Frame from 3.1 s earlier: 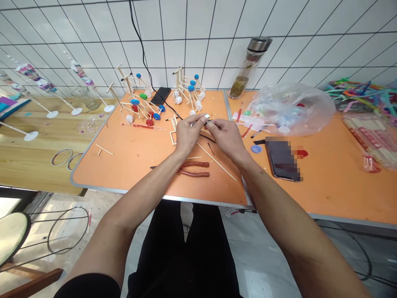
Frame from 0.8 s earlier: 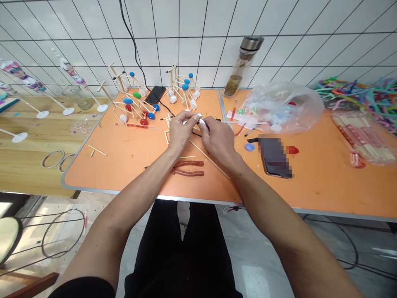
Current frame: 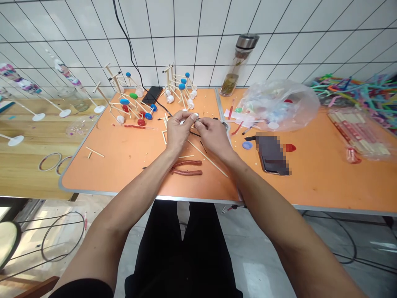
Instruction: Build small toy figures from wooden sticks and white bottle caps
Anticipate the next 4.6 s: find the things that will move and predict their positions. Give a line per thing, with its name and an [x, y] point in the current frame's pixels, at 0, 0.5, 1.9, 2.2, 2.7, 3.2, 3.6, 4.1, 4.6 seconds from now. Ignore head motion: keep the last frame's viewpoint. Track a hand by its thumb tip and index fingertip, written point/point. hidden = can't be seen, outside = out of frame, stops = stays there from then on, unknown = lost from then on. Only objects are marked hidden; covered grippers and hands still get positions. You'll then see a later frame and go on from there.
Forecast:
left hand: [200, 110]/[196, 117] [194, 111]/[195, 114] [204, 113]/[192, 115] [200, 106]/[186, 116] [197, 109]/[194, 113] stops

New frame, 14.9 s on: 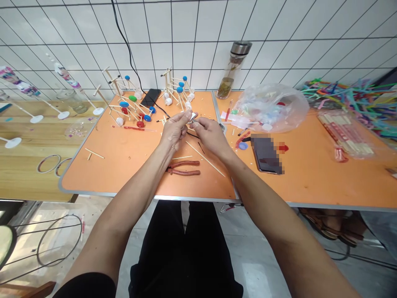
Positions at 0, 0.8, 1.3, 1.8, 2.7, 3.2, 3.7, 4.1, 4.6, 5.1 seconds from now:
white bottle cap: [193, 116] [193, 117] [194, 115] [193, 118] [194, 117] [192, 117] [190, 118] [185, 118] [188, 119] [188, 119]
left hand: [195, 109]/[193, 113] [197, 111]/[191, 115] [195, 111]/[194, 111] [194, 113]/[191, 114] [198, 112]/[193, 115] [195, 111]/[194, 112] [193, 111]/[189, 114] [186, 107]/[186, 116] [186, 109]/[188, 116] [190, 107]/[188, 117]

